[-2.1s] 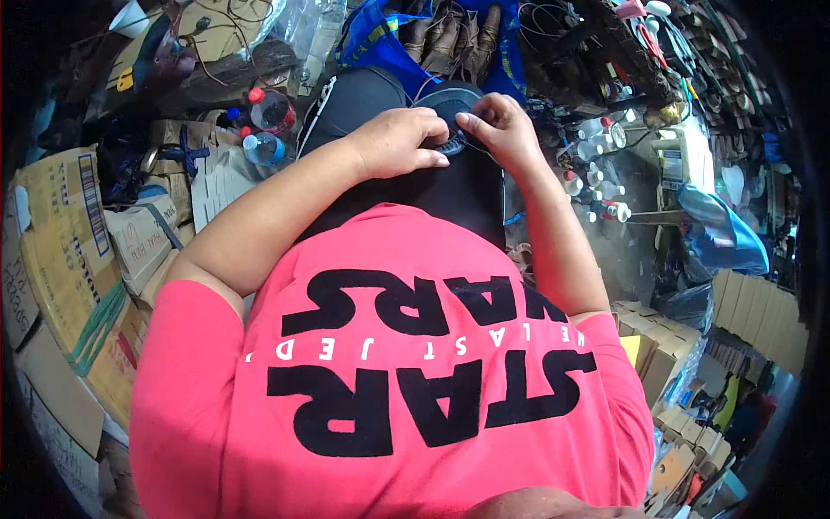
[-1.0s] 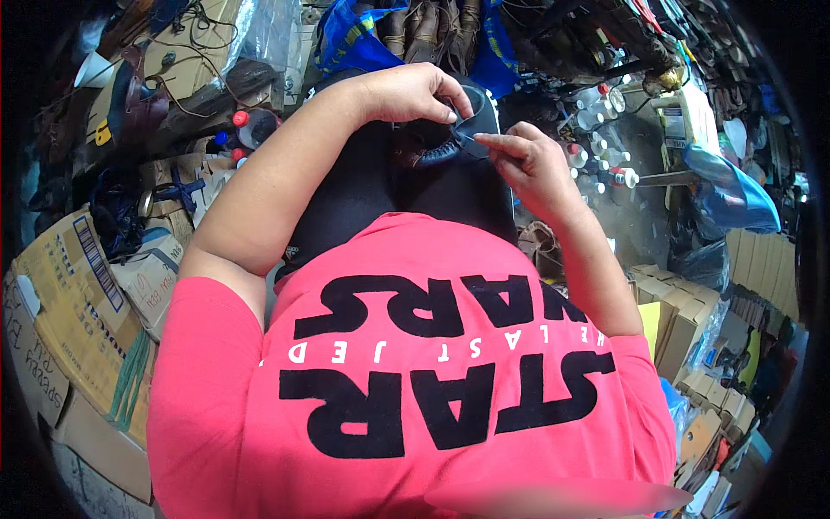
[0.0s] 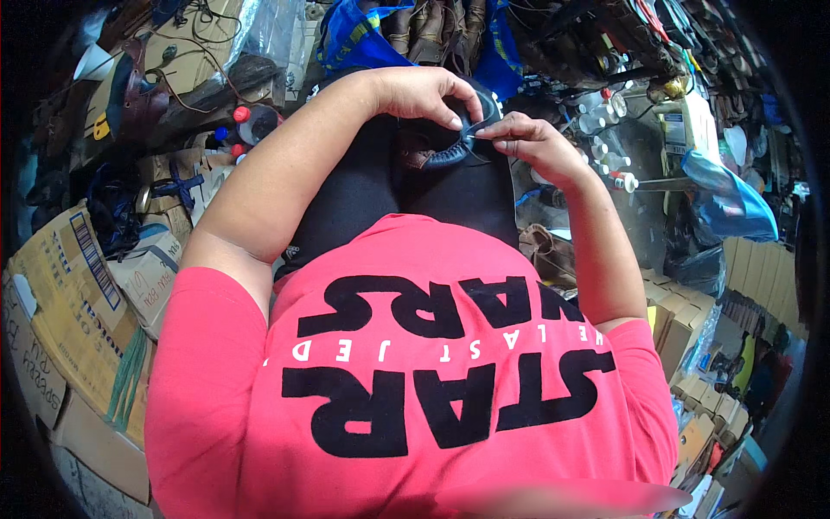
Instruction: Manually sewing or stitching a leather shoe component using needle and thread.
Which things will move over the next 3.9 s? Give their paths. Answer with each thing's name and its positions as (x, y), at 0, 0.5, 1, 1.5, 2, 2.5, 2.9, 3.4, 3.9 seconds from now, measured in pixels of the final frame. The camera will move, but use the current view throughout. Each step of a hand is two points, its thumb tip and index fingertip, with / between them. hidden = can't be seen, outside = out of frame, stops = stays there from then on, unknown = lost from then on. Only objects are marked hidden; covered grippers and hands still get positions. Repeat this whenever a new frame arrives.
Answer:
metal sewing needle: (472, 134) (466, 132) (455, 129) (460, 133) (462, 133) (460, 132) (455, 130) (444, 130) hidden
metal sewing needle: hidden hidden (434, 134) (447, 130) (450, 130) (460, 132) (468, 133) (481, 132) hidden
left hand: (458, 131)/(475, 125) (449, 117)/(468, 106) (407, 130)/(420, 120) (421, 128)/(438, 120) (424, 129)/(436, 124) (434, 126)/(446, 121) (444, 134)/(447, 122) (430, 130)/(427, 126) (445, 129)/(445, 126)
right hand: (496, 149)/(480, 136) (475, 145)/(471, 137) (477, 166)/(464, 139) (491, 145)/(470, 133) (494, 140)/(471, 132) (484, 147)/(467, 132) (472, 137)/(467, 126) (489, 140)/(491, 136) (532, 106)/(539, 101)

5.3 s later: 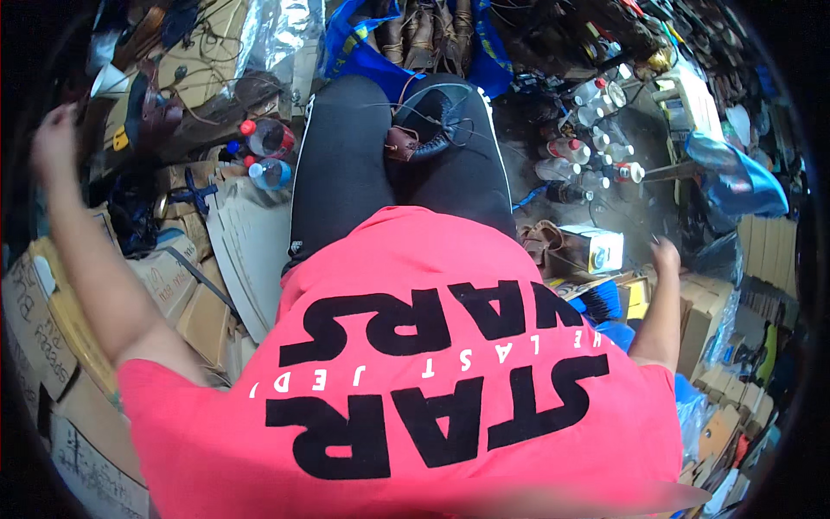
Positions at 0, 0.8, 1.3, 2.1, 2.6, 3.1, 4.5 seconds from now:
metal sewing needle: (655, 240) (577, 180) (458, 119) (449, 129) hidden hidden hidden
thin dark sewing thread: (477, 134) (480, 136) (475, 132) hidden hidden (434, 127) hidden
left hand: (69, 106)/(63, 108) (339, 94)/(339, 65) (440, 122)/(441, 108) (436, 128)/(455, 122) (436, 114)/(459, 94) (334, 132)/(324, 142) (464, 118)/(459, 103)
right hand: (649, 243)/(652, 235) (533, 140)/(525, 123) (480, 119)/(474, 111) (472, 147)/(464, 136) (466, 127)/(462, 125) (472, 144)/(487, 138) (459, 138)/(477, 135)

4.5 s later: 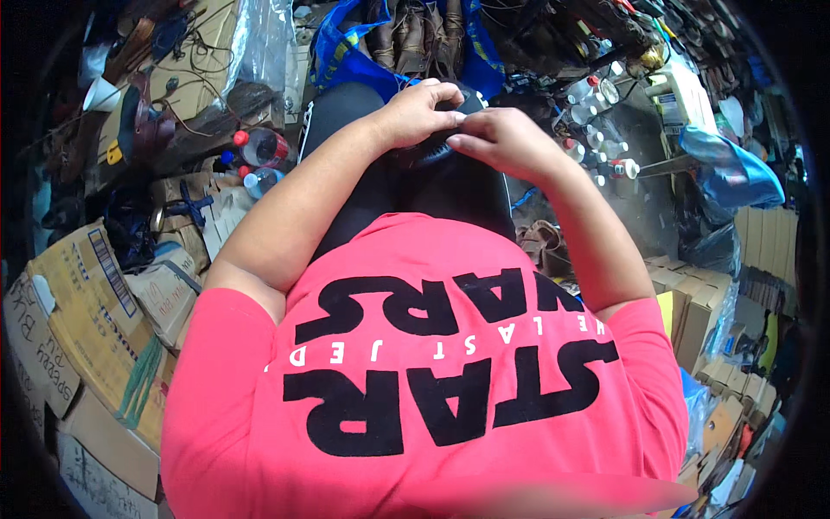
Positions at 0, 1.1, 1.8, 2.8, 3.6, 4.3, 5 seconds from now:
metal sewing needle: hidden (460, 132) (461, 133) (459, 133) (455, 132) (445, 126) (452, 130)
left hand: (461, 123)/(456, 108) (437, 126)/(457, 119) (438, 126)/(460, 118) (443, 127)/(460, 120) (438, 117)/(458, 104) (405, 132)/(413, 124) (407, 129)/(422, 121)
right hand: (455, 144)/(474, 140) (486, 140)/(470, 128) (485, 139)/(470, 130) (478, 141)/(467, 132) (470, 139)/(462, 131) (477, 153)/(460, 133) (484, 130)/(462, 125)

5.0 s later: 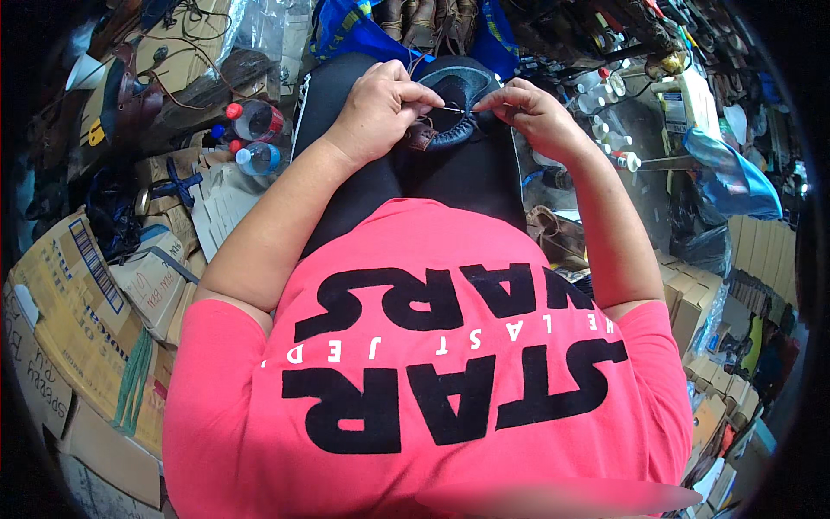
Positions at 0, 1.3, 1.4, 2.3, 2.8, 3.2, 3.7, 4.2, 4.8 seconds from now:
metal sewing needle: (467, 112) (468, 108) (466, 106) (448, 105) hidden hidden hidden hidden hidden
metal sewing needle: (451, 109) (454, 104) (453, 104) (492, 110) hidden hidden hidden (671, 222) hidden
thin dark sewing thread: (479, 127) (479, 125) (479, 125) (479, 124) (492, 126) (455, 110) (475, 116) (505, 126) (488, 114)
left hand: (420, 107)/(437, 100) (437, 104)/(447, 96) (434, 101)/(445, 93) (433, 104)/(436, 100) (444, 105)/(442, 101) (403, 106)/(404, 104) (534, 130)/(506, 170) unknown
right hand: (500, 114)/(478, 107) (488, 119)/(476, 102) (489, 123)/(478, 107) (488, 118)/(491, 114) (525, 90)/(527, 83) (499, 120)/(498, 119) (513, 37)/(486, 44) (660, 211)/(663, 205) (559, 127)/(560, 142)

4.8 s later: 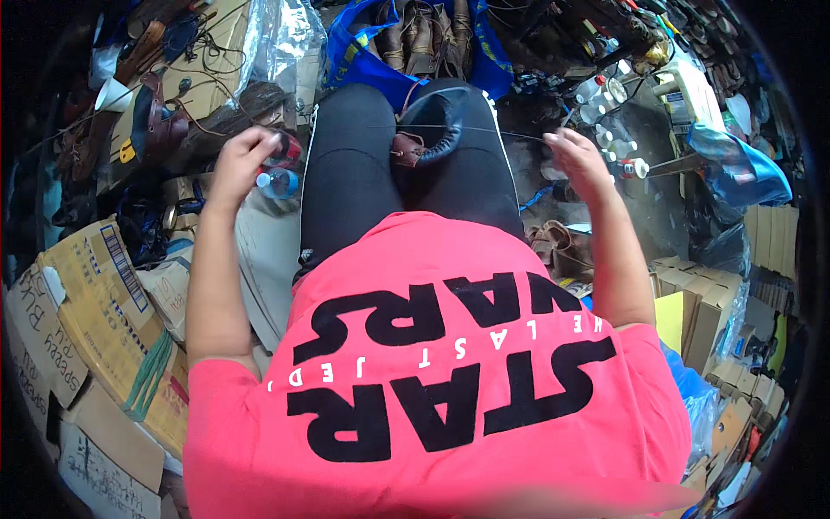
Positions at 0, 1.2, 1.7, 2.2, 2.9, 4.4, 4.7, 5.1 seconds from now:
dark leather shoe: (433, 125) (441, 132) (436, 141) (439, 128) (439, 128) (446, 136) stops
thin dark sewing thread: (477, 128) hidden hidden (463, 123) (462, 136) (477, 150) (472, 151) hidden
left hand: (274, 140)/(279, 144) (448, 127)/(457, 121) (444, 132)/(457, 123) (413, 126)/(418, 102) (373, 57)/(365, 88) (456, 122)/(463, 117) (445, 127)/(462, 120) (454, 124)/(468, 118)
right hand: (549, 134)/(552, 150) (479, 140)/(470, 132) (481, 140)/(466, 136) (482, 110)/(476, 118) (537, 108)/(539, 137) (496, 148)/(491, 136) (488, 145)/(479, 135) (483, 140)/(474, 132)

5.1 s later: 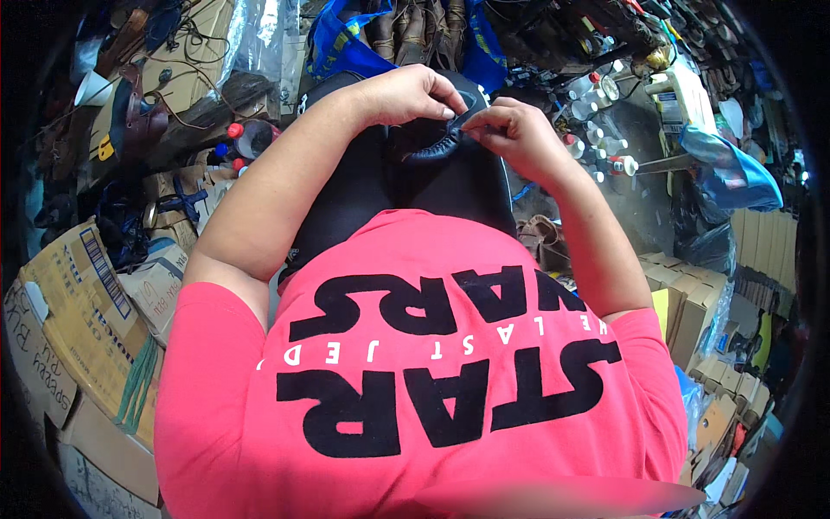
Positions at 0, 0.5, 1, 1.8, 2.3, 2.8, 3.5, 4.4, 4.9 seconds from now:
metal sewing needle: (460, 128) (456, 127) (451, 131) (445, 128) (454, 129) (456, 129) (445, 126) (438, 127) (403, 110)
metal sewing needle: hidden hidden hidden (431, 132) (441, 126) (445, 128) (458, 128) (476, 127) (500, 102)
thin dark sewing thread: hidden hidden hidden (467, 146) (469, 145) hidden hidden (469, 142) (460, 129)
left hand: (449, 120)/(464, 113) (444, 119)/(461, 108) (436, 99)/(435, 84) (408, 137)/(419, 126) (409, 124)/(428, 118) (419, 130)/(438, 123) (437, 131)/(443, 120) (427, 127)/(428, 124) (429, 127)/(429, 123)
right hand: (479, 137)/(469, 129) (464, 135)/(461, 125) (466, 139)/(463, 129) (483, 157)/(464, 137) (487, 138)/(466, 129) (488, 137)/(464, 127) (462, 135)/(459, 123) (485, 144)/(488, 140) (479, 128)/(481, 123)

